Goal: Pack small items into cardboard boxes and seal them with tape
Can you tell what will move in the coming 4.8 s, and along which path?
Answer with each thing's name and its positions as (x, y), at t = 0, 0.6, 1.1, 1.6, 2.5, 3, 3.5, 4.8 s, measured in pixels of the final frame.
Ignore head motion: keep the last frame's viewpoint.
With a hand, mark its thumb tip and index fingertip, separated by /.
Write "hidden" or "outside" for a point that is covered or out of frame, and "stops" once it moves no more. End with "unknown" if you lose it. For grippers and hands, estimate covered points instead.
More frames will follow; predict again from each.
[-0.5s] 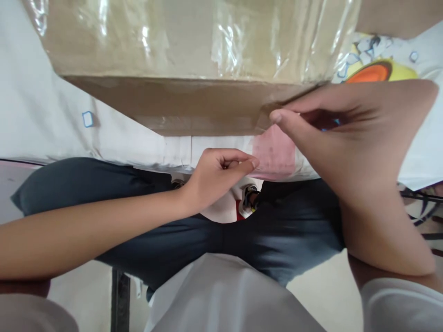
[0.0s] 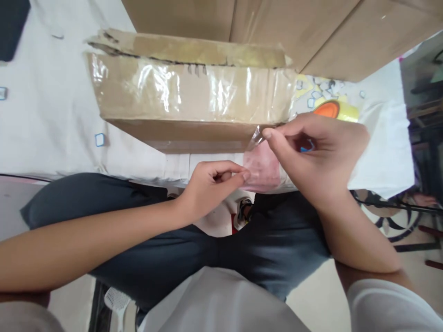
small taped cardboard box: (194, 92) (194, 92) (194, 92) (202, 106) (203, 106) (198, 106) (194, 106) (198, 105)
strip of clear tape: (254, 149) (260, 112) (180, 57) (183, 79) (187, 82) (187, 86) (185, 77) (186, 81)
left hand: (252, 177)/(251, 181) (249, 168)/(255, 148) (184, 110)/(157, 52) (182, 121)/(179, 81) (190, 132)/(180, 108) (192, 130)/(185, 112) (193, 130)/(185, 126) (204, 135)/(179, 104)

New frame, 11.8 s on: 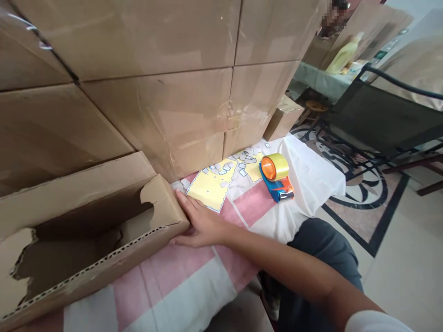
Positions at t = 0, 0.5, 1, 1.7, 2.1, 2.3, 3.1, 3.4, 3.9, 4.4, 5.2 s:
cardboard box with notched flaps: (87, 235) (92, 233) (90, 242) outside outside outside outside outside (135, 331) (139, 329) (159, 329)
green and white tube: hidden hidden hidden outside (147, 324) (154, 313) (163, 280) (164, 279) (164, 281) (159, 295) (158, 327)
right hand: (169, 251)/(176, 189) (169, 249)/(176, 188) (177, 236)/(181, 187) (219, 303)/(212, 326) outside/(217, 328) outside/(218, 314) outside/(217, 302) outside/(216, 303) outside/(216, 294) (220, 320)/(216, 305) (233, 286)/(225, 241)

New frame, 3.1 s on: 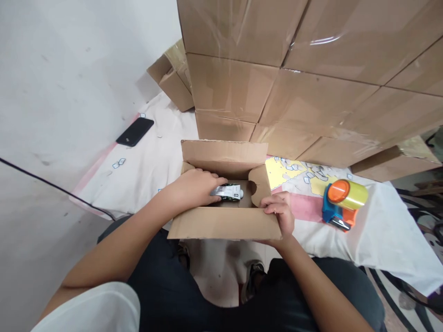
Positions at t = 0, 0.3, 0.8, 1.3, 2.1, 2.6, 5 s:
cardboard box with notched flaps: (224, 192) (224, 192) (226, 192) (227, 193) (245, 193) (244, 192) (233, 194)
orange and blue tape dispenser with yellow roll: (344, 203) (344, 203) (344, 203) (344, 203) (344, 203) (344, 203) (307, 234)
green and white tube: (228, 192) (229, 192) (228, 192) (230, 193) (238, 196) hidden hidden
left hand: (219, 198)/(226, 184) (219, 198)/(225, 184) (219, 197)/(225, 184) (227, 192)/(231, 186) (228, 172)/(234, 161) (237, 216)/(247, 194) (290, 257)/(285, 257)
right hand: (252, 230)/(266, 214) (253, 231)/(265, 213) (250, 229)/(265, 212) (259, 224)/(263, 216) (280, 215)/(301, 185) (276, 202)/(284, 173) (320, 242)/(299, 245)

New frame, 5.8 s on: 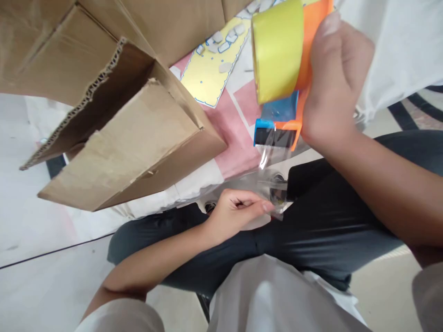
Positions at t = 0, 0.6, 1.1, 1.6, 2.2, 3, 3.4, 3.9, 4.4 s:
orange and blue tape dispenser with yellow roll: (285, 72) (307, 43) (295, 50) (308, 60) hidden (429, 293) (438, 234) outside outside
left hand: (275, 205)/(274, 211) (274, 205)/(272, 214) (283, 218)/(279, 225) (271, 196)/(258, 204) unknown
right hand: outside/(325, 69) outside/(330, 61) (324, 34)/(295, 68) (302, 63)/(298, 56) unknown

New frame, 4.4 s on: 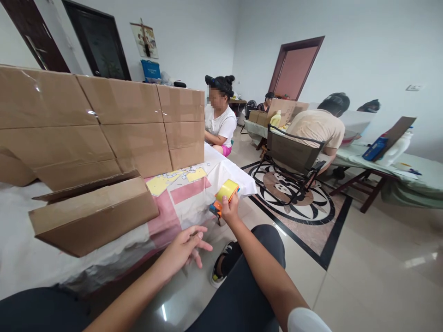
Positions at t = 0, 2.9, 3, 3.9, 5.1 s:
orange and blue tape dispenser with yellow roll: (224, 198) hidden hidden (193, 184) (95, 181)
strip of clear tape: hidden (207, 239) (204, 254) (154, 227) (104, 162)
left hand: (206, 231)/(206, 233) (207, 235)/(209, 242) (206, 246)/(207, 254) (166, 220)/(166, 230) (99, 219)/(109, 222)

